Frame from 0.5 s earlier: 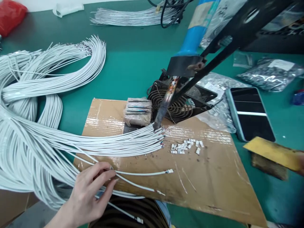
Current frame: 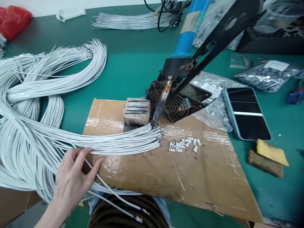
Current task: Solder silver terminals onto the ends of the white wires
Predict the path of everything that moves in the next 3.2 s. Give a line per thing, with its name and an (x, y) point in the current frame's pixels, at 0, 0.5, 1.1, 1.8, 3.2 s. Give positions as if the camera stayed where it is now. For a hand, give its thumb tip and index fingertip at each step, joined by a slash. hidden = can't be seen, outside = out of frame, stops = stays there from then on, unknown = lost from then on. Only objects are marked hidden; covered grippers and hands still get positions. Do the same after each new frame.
small bunch of white wires: (93, 170) (137, 166) (137, 155) (134, 159) (135, 171)
thin solder wire: hidden (299, 193) (250, 195) (177, 180) hidden
left hand: (97, 156)/(93, 149) (132, 168)/(138, 170) (147, 156)/(141, 160) (147, 160)/(143, 168) (154, 170)/(148, 179)

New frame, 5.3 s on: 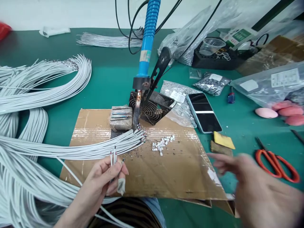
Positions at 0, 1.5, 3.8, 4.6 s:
small bunch of white wires: (114, 159) (117, 175) (110, 155) (119, 161)
left hand: (125, 159)/(125, 171) (132, 166)/(126, 186) (127, 152)/(123, 157) (129, 155)/(129, 164)

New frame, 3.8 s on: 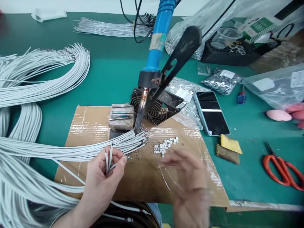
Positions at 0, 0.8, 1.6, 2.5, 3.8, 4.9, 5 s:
small bunch of white wires: (109, 160) (119, 166) (121, 170) (121, 168) (122, 172) (123, 174) (124, 175)
thin solder wire: hidden hidden (161, 187) (156, 203) (159, 185) (163, 195) (165, 195)
left hand: (127, 156)/(123, 162) (129, 160)/(129, 169) (135, 163)/(129, 173) (134, 166)/(127, 176) (137, 167)/(132, 178) (129, 171)/(132, 178) (130, 172)/(135, 179)

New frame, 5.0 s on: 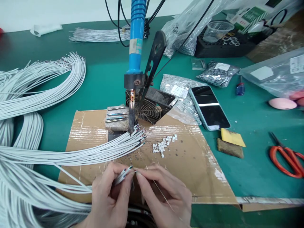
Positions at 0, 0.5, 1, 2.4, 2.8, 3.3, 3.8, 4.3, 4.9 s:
small bunch of white wires: (122, 176) (118, 175) (117, 178) (115, 168) (118, 173) (116, 169) stops
thin solder wire: (161, 193) (155, 188) (161, 195) (163, 178) (151, 186) (168, 177) (163, 178) stops
left hand: (128, 173)/(132, 180) (135, 167)/(128, 176) (135, 175)/(127, 182) (126, 161)/(123, 170) (126, 161)/(125, 169) (130, 162)/(125, 171) (131, 165)/(124, 173) stops
right hand: (138, 172)/(132, 177) (135, 172)/(131, 179) (138, 167)/(142, 186) (134, 161)/(131, 164) (131, 164)/(125, 169) (139, 159)/(135, 162) (136, 166)/(133, 168) stops

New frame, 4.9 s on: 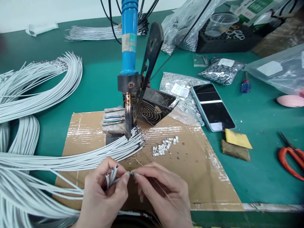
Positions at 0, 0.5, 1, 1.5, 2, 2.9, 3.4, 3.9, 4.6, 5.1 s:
small bunch of white wires: (112, 177) (112, 177) (111, 175) (111, 174) (111, 172) (108, 152) (108, 146) (108, 142) stops
thin solder wire: (161, 189) (162, 188) (160, 182) (163, 184) (160, 183) (154, 168) (155, 169) (155, 165) stops
small silver terminal: (133, 175) (133, 175) (141, 172) (134, 174) (133, 172) (129, 151) (129, 144) (130, 141) stops
left hand: (129, 174)/(122, 182) (130, 174)/(122, 182) (131, 174)/(123, 180) (131, 174)/(127, 180) (130, 172)/(130, 178) (124, 153)/(124, 154) (123, 146)/(123, 148) (124, 141)/(124, 144) stops
right hand: (135, 172)/(129, 175) (135, 173)/(129, 175) (145, 173)/(139, 171) (136, 168)/(131, 169) (137, 168)/(131, 167) (146, 153)/(147, 165) (140, 153)/(141, 160) (139, 148)/(142, 157) stops

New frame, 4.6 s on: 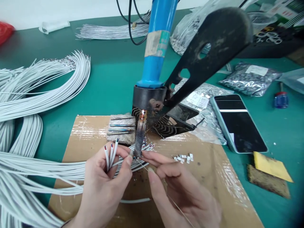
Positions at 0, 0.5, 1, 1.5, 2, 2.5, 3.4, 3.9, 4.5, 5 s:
right hand: (149, 169)/(153, 184) (148, 169)/(152, 182) (148, 168)/(150, 180) (148, 170)/(150, 182) (148, 168)/(150, 181) (147, 168)/(150, 179) (146, 167)/(148, 177) stops

